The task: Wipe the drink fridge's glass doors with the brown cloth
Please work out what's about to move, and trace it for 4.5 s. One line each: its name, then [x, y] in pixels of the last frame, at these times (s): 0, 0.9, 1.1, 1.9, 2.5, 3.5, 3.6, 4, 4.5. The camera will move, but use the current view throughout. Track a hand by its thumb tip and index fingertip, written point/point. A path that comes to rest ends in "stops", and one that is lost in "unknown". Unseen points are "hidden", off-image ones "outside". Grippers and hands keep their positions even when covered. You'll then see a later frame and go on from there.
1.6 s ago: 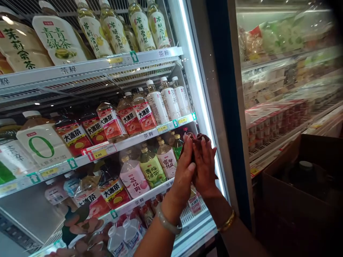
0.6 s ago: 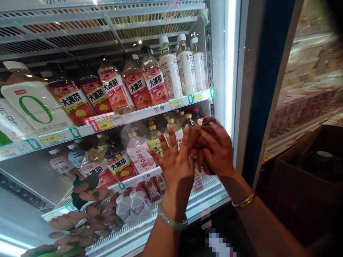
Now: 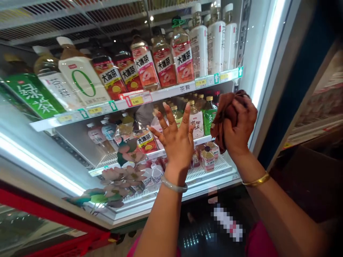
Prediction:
brown cloth: [228, 116] [213, 120] [176, 116] [192, 120] [165, 128] [160, 130] [160, 130] [166, 126] [168, 133]
left hand: [189, 125]/[188, 104] [175, 127]/[177, 111] [171, 130]/[170, 114] [151, 135]/[142, 116] [153, 139]/[147, 122] [152, 139]/[141, 120] [149, 139]/[137, 120] [145, 141]/[134, 121] [136, 142]/[131, 122]
right hand: [223, 120]/[227, 101] [208, 116]/[215, 97] [178, 130]/[177, 115] [189, 120]/[193, 104] [168, 130]/[162, 118] unknown

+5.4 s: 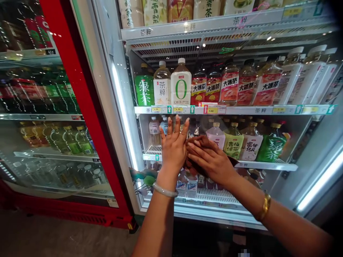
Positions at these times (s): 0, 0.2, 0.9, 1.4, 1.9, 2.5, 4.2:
brown cloth: [203, 156] [213, 137] [189, 141] [174, 126] [164, 131] [163, 140] [165, 161]
left hand: [181, 137]/[187, 118] [183, 139]/[188, 120] [172, 140]/[175, 119] [159, 138]/[159, 119] [150, 142]/[150, 123] [141, 142]/[140, 125] [155, 159]/[150, 145]
right hand: [201, 156]/[190, 150] [210, 141]/[203, 129] [188, 146]/[178, 142] [174, 130]/[163, 120] [165, 134]/[154, 125] [160, 142]/[150, 133] [157, 169]/[151, 165]

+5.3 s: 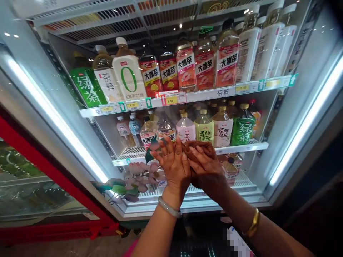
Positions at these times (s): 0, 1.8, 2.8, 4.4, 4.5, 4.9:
brown cloth: [199, 158] [231, 158] [245, 152] hidden [276, 145] [264, 146]
left hand: [182, 154]/[177, 138] [215, 157]/[215, 140] [223, 159]/[222, 141] [224, 159]/[230, 141] stops
right hand: [194, 164]/[186, 157] [227, 162]/[225, 148] [242, 157]/[240, 145] unknown

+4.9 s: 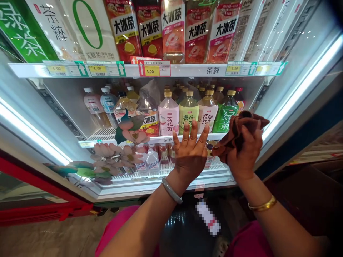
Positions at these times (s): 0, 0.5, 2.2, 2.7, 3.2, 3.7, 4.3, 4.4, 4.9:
brown cloth: [240, 133] [221, 143] [189, 144] [183, 145] [161, 132] [179, 148] [168, 146] [152, 137] [156, 143]
left hand: [203, 144]/[208, 126] [202, 144]/[205, 125] [212, 172]/[209, 147] [187, 149]/[195, 135] [170, 144]/[178, 127] [183, 153]/[194, 140] [175, 149]/[184, 140] [164, 144]/[171, 133] [165, 148]/[169, 136]
right hand: [227, 142]/[237, 128] [212, 150]/[213, 138] unknown

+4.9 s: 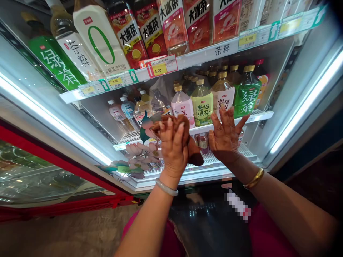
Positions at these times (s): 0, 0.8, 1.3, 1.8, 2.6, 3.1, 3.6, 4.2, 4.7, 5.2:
brown cloth: [176, 136] [153, 137] [160, 143] [161, 142] [151, 136] [161, 135] [172, 136] [198, 133] [201, 138] [198, 135]
left hand: [185, 139]/[187, 127] [167, 140]/[166, 127] [175, 147]/[174, 137] [171, 145]/[167, 133] [162, 142]/[145, 128] [175, 141]/[161, 124] [183, 139]/[173, 121] [203, 136]/[210, 122] [208, 142]/[208, 127] [202, 139]/[206, 126]
right hand: [210, 131]/[212, 114] [184, 142]/[182, 127] [185, 142]/[182, 128] [186, 142]/[182, 128] [187, 142]/[182, 128] [189, 140]/[183, 129] [204, 128]/[198, 114] [206, 129]/[199, 115] stops

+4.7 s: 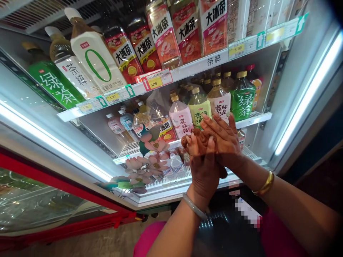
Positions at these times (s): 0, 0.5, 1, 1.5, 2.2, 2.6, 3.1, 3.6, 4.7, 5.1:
brown cloth: [203, 148] [199, 145] [199, 143] [190, 140] [199, 144] [207, 140] [216, 139] [222, 135] [221, 127] [225, 122]
left hand: [210, 150]/[209, 137] [204, 148]/[207, 136] [202, 145]/[205, 133] [200, 144]/[203, 133] [204, 147]/[204, 135] [209, 141]/[212, 127] [224, 143]/[230, 126] [223, 140]/[232, 122] [227, 134]/[237, 113] [225, 132]/[237, 108]
right hand: [207, 138]/[201, 123] [208, 140]/[200, 124] [208, 140]/[199, 125] [207, 141]/[199, 125] [210, 139]/[200, 123] [214, 137]/[205, 125] [229, 129]/[222, 113] [238, 123]/[238, 102] [247, 120]/[242, 100] [257, 115]/[257, 92]

